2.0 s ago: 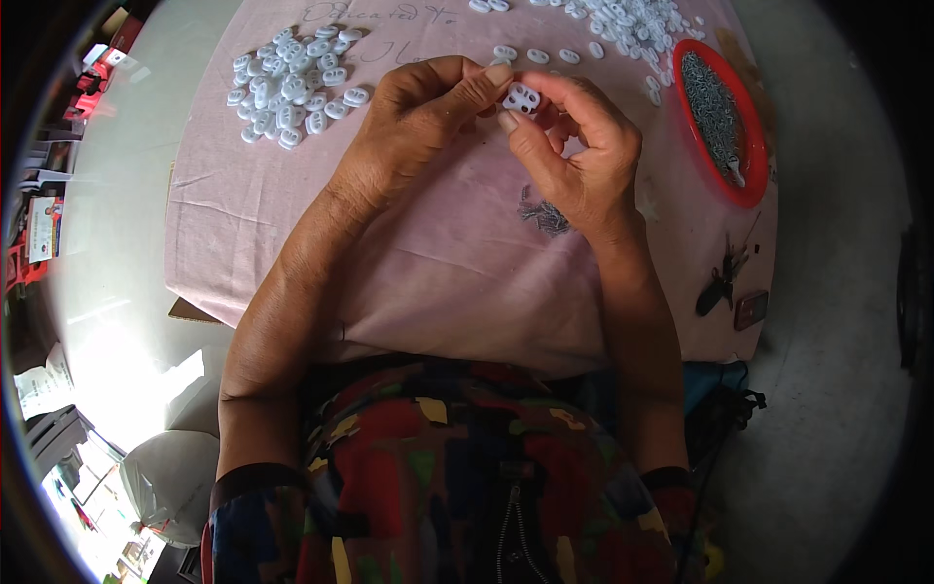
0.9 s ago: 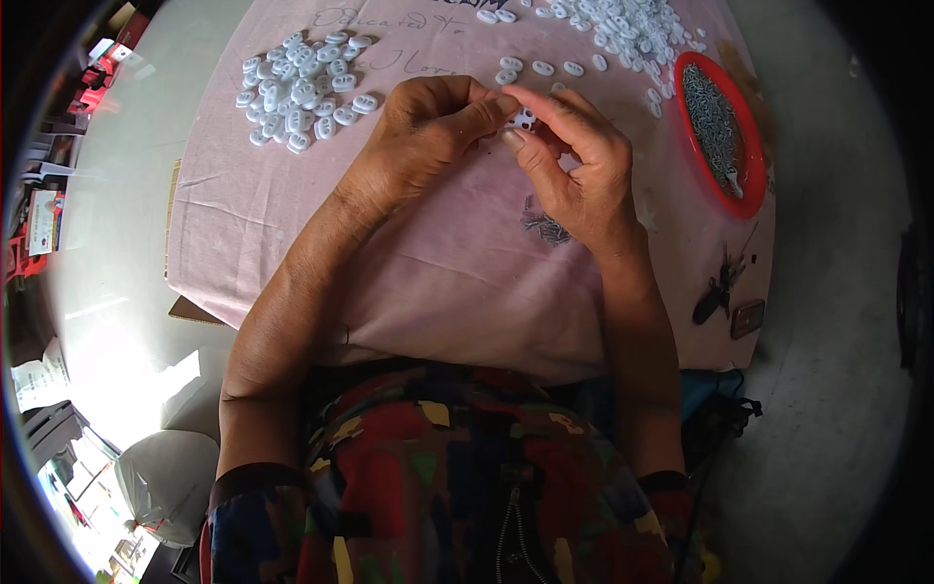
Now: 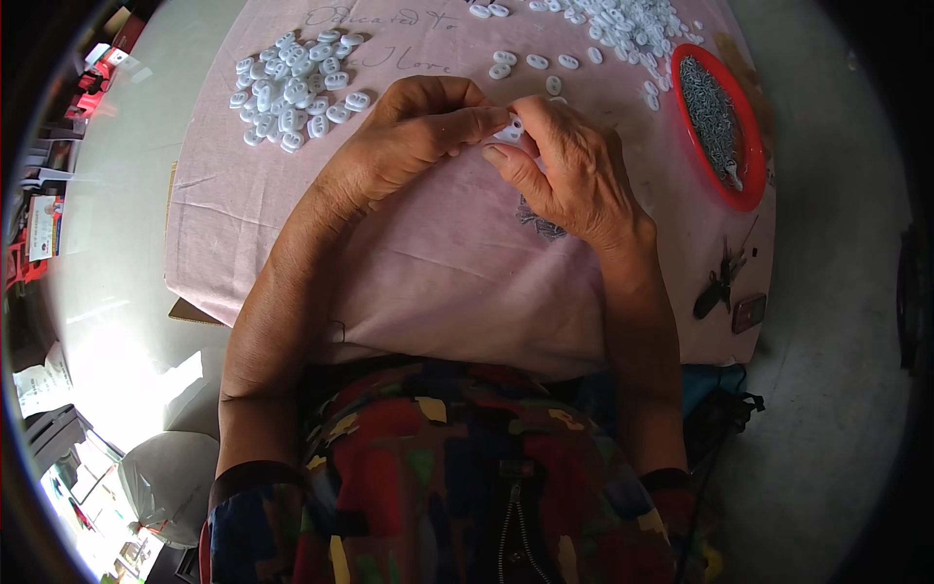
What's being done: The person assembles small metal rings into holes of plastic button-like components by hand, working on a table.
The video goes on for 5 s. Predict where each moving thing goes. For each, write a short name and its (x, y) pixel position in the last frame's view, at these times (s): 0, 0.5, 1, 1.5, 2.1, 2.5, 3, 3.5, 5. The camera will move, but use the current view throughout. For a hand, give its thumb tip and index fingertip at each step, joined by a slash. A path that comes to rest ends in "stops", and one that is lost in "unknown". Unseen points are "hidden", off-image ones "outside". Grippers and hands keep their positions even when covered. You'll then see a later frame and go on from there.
white oval two-hole plastic piece: (509, 130) (507, 136) (507, 144) (512, 143) (517, 145) (520, 150) (520, 154) (520, 146) (507, 123)
left hand: (508, 113)/(497, 133) (504, 115)/(498, 142) (506, 121)/(502, 140) (512, 125)/(506, 145) (516, 124)/(516, 148) (518, 133)/(513, 154) (522, 137)/(507, 162) (514, 125)/(511, 150) (494, 109)/(495, 134)
right hand: (498, 142)/(520, 121) (494, 151)/(522, 134) (488, 156)/(521, 142) (496, 152)/(528, 145) (499, 155)/(529, 146) (501, 156)/(531, 150) (498, 161)/(528, 154) (507, 153)/(538, 146) (516, 136)/(518, 102)

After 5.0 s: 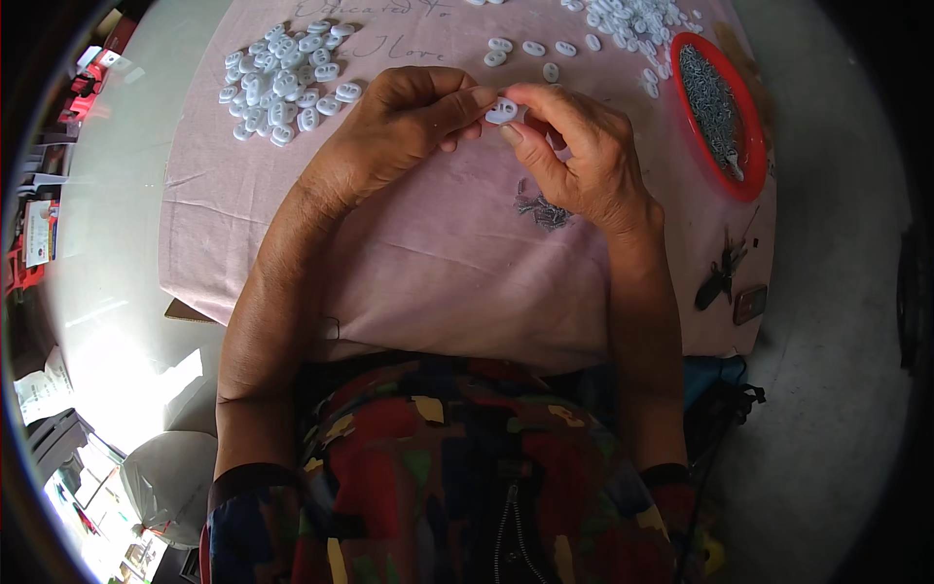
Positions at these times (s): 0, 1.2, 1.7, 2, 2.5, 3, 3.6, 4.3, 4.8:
white oval two-hole plastic piece: (502, 111) (436, 66) hidden hidden hidden hidden hidden hidden hidden
small metal spring: hidden hidden hidden hidden hidden (589, 99) hidden hidden (550, 83)
white oval two-hole plastic piece: (501, 44) (501, 44) (501, 44) (501, 44) hidden hidden (515, 67) stops
left hand: (488, 97)/(490, 122) (420, 75)/(417, 80) (235, 77)/(233, 68) (385, 103)/(390, 78) (528, 123)/(546, 96) (511, 89)/(517, 69) (494, 66)/(504, 47) outside (494, 47)/(506, 52)
right hand: (511, 124)/(512, 89) (558, 89)/(564, 66) (567, 89)/(576, 79) (590, 94)/(598, 89) (626, 90)/(627, 80) (603, 102)/(603, 92) (575, 100)/(581, 94) (586, 94)/(591, 89) (565, 87)/(571, 85)

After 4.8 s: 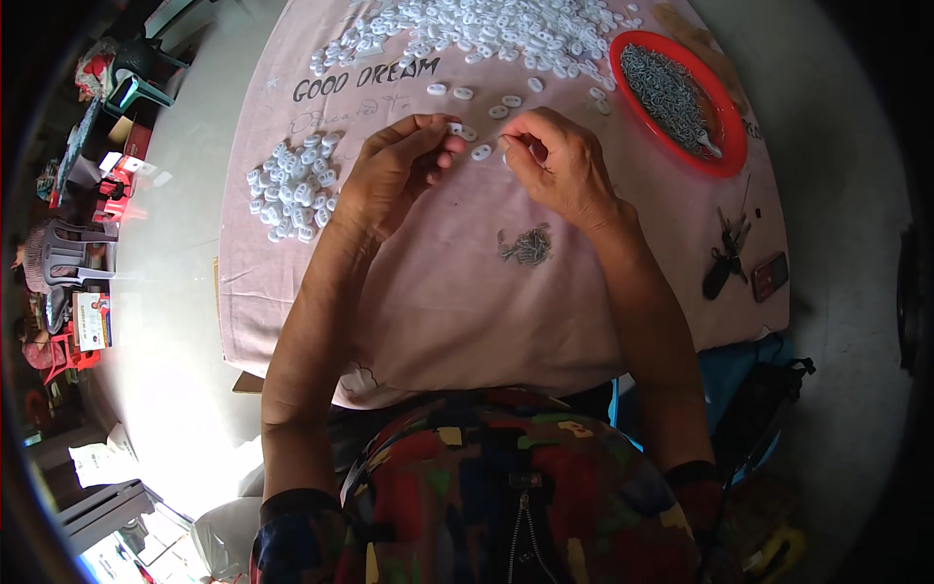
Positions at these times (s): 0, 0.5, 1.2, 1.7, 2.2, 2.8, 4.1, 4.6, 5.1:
white oval two-hole plastic piece: (482, 152) hidden hidden hidden hidden hidden hidden (478, 151) (474, 119)
small white plastic plunger insert: (454, 127) (466, 156) (465, 157) (465, 159) (462, 160) (465, 163) (463, 165) (404, 137) (433, 151)
small metal spring: (498, 139) (477, 149) (477, 152) (476, 154) (469, 157) (471, 161) (466, 162) (450, 151) (435, 141)
left hand: (441, 126)/(455, 125) (452, 160)/(463, 149) (467, 166)/(475, 151) (453, 156)/(470, 145) (455, 159)/(460, 146) (457, 167)/(462, 153) (456, 166)/(462, 154) (393, 131)/(404, 134) (422, 144)/(431, 145)
right hand: (511, 138)/(515, 134) (489, 146)/(490, 142) (478, 151)/(473, 145) (488, 145)/(483, 139) (485, 152)/(481, 144) (486, 156)/(483, 151) (475, 159)/(477, 153) (495, 147)/(487, 129) (477, 114)/(471, 118)

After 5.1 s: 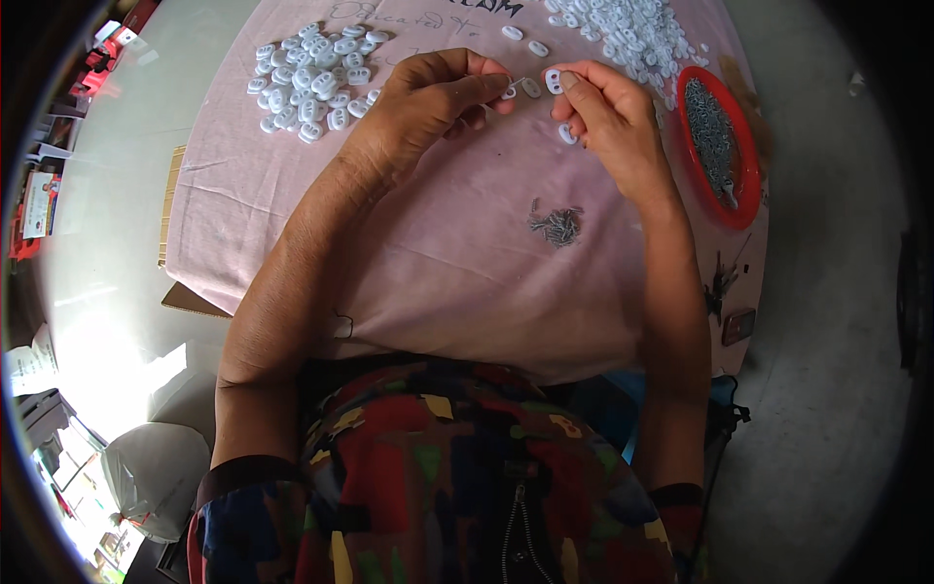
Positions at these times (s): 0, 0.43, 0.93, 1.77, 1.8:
white oval two-hole plastic piece: (555, 80) (537, 73) (534, 80) (527, 90) (527, 90)
right hand: (563, 77)/(549, 77) (550, 65)/(530, 68) (542, 85)/(529, 70) (536, 98)/(525, 80) (536, 96)/(526, 78)

